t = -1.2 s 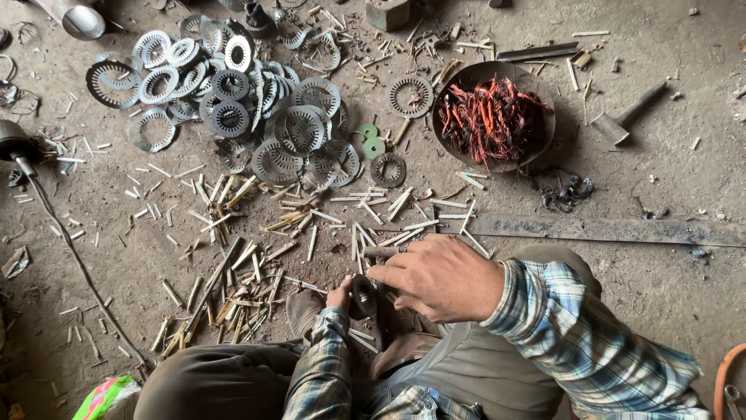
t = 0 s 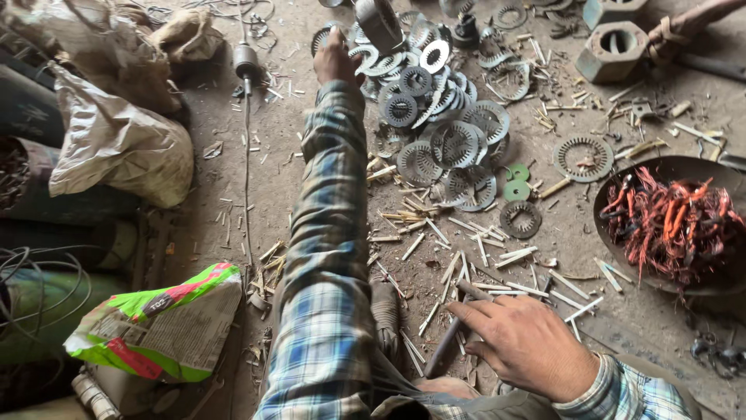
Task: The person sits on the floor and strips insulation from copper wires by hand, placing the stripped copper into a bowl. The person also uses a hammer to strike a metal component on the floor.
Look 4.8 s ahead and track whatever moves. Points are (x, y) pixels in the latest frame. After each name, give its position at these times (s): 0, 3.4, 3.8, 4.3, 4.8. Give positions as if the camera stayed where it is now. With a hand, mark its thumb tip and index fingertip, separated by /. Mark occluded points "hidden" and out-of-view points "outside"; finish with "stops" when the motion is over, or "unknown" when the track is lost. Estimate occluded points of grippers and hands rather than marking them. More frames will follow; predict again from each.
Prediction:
small metal hammer: (453, 327) (464, 316) stops
thick dark ring-shaped stator core: (379, 22) hidden hidden hidden (414, 125)
left hand: (333, 26)/(347, 33) (420, 247)/(418, 246) (467, 233)/(467, 230) (502, 320)/(515, 331) (489, 399)/(502, 392)

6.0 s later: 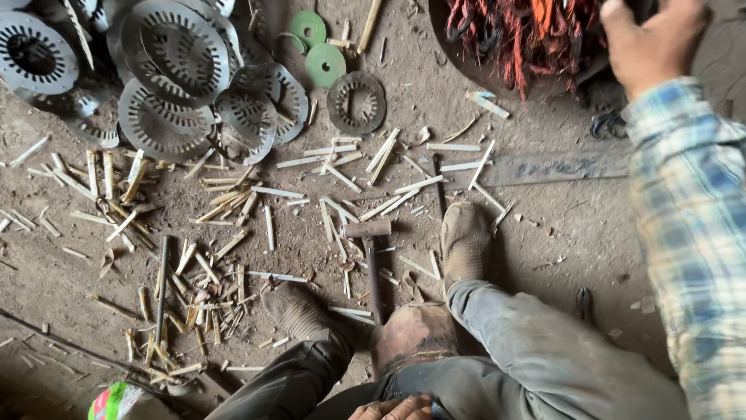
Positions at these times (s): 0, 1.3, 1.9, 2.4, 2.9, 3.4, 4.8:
small metal hammer: (372, 260) (363, 253) (362, 240) (509, 204) (570, 236) stops
thin hollow metal punch: (439, 187) (450, 174) hidden hidden hidden (544, 232) (489, 261)
long flat steel bar: (559, 167) (559, 167) (559, 167) (468, 193) (451, 185) stops
left hand: outside/(429, 406) (376, 282)/(357, 278) (379, 279)/(369, 273) (519, 258)/(496, 232) (474, 248)/(466, 237) (399, 236)/(385, 237) (481, 273)/(470, 259)
right hand: (624, 11)/outside (439, 184)/(449, 196) (528, 183)/(526, 191) (547, 219)/(548, 226) (538, 219)/(542, 227) (531, 233)/(538, 239) (482, 263)/(474, 251)

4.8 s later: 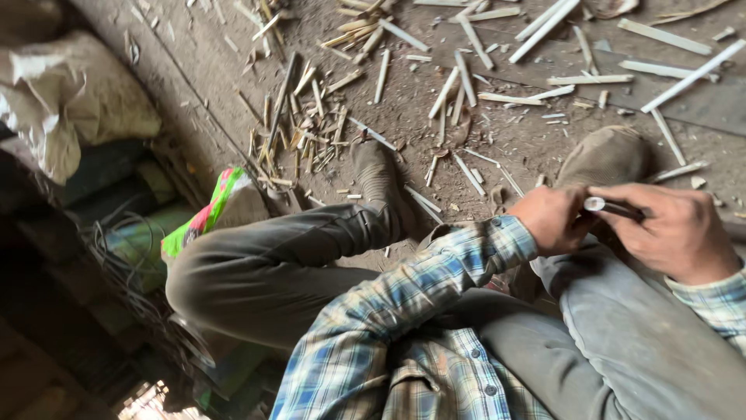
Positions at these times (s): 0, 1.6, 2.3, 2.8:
thin hollow metal punch: (614, 208) (659, 181) outside outside
left hand: (592, 223)/(588, 203) outside (673, 89)/outside (316, 137)/(328, 93)
right hand: (603, 208)/(600, 189) (645, 170)/(648, 168) outside/(728, 181) (732, 186)/(713, 193)

